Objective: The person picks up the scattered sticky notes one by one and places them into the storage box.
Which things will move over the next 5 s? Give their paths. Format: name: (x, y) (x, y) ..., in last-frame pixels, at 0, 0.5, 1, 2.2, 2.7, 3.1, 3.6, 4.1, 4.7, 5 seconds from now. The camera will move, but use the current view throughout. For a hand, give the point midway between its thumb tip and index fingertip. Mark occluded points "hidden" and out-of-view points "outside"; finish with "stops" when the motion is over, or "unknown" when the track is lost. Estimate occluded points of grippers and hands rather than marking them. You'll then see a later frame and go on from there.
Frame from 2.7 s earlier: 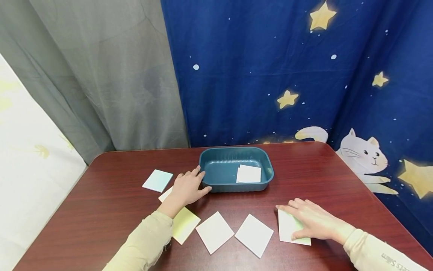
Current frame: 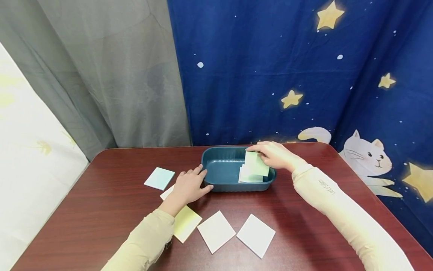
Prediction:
light green sticky note pad: (257, 163) (253, 168) (252, 171) stops
right hand: (250, 152) (245, 158) (245, 159) (245, 163) (247, 194) (250, 212) (251, 229) (251, 241) stops

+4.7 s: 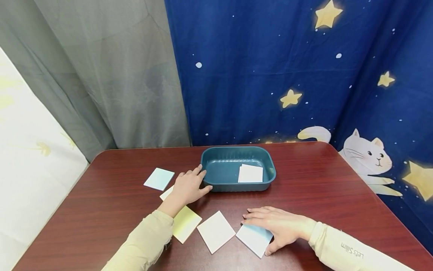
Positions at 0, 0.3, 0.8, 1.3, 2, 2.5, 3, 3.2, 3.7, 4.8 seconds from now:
light blue sticky note pad: (256, 236) (255, 235) (255, 235) (258, 234) (261, 236) (260, 227) (259, 201) (258, 188) (253, 172) (249, 166)
right hand: (249, 239) (248, 239) (248, 238) (249, 237) (253, 238) (253, 231) (253, 205) (251, 191) (247, 176) (243, 169)

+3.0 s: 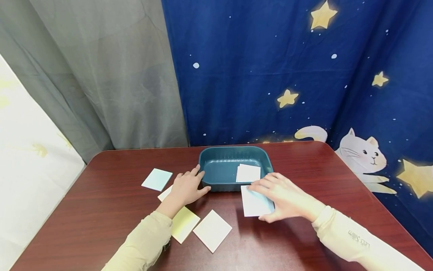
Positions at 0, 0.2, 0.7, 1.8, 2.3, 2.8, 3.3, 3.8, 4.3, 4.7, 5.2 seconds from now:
light blue sticky note pad: (257, 200) (256, 187) (251, 171) (247, 166) (247, 170) (247, 172) stops
right hand: (251, 204) (249, 190) (245, 175) (241, 168) (242, 172) (242, 174) (242, 174) (242, 174) (243, 167) (252, 162) (257, 166)

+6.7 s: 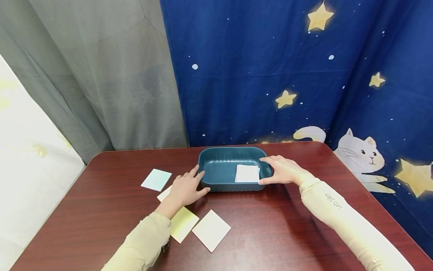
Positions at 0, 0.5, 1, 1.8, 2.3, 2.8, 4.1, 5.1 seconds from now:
pale pink sticky note pad: (211, 230) (211, 230) (211, 230) (211, 230) (211, 229) (214, 229) (217, 234) (217, 196)
left hand: (203, 181) (199, 181) (203, 207) (213, 225) (216, 228) (217, 229) (219, 232) (217, 196)

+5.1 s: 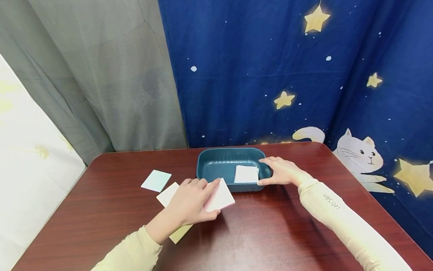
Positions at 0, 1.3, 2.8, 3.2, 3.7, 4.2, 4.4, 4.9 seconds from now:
pale pink sticky note pad: (216, 196) (217, 165) (220, 170) (222, 171) (221, 174) stops
left hand: (215, 195) (213, 165) (218, 172) (219, 172) (219, 176) stops

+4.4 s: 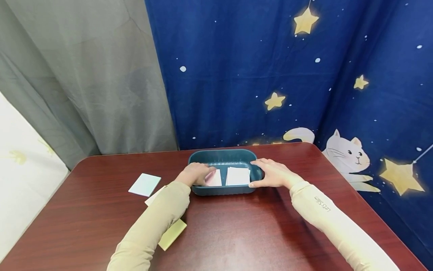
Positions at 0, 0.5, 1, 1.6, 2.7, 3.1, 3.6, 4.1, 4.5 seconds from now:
left hand: (209, 179) (209, 177) (211, 172) (207, 165) (191, 190) (184, 206) (175, 217) (173, 222) (173, 224)

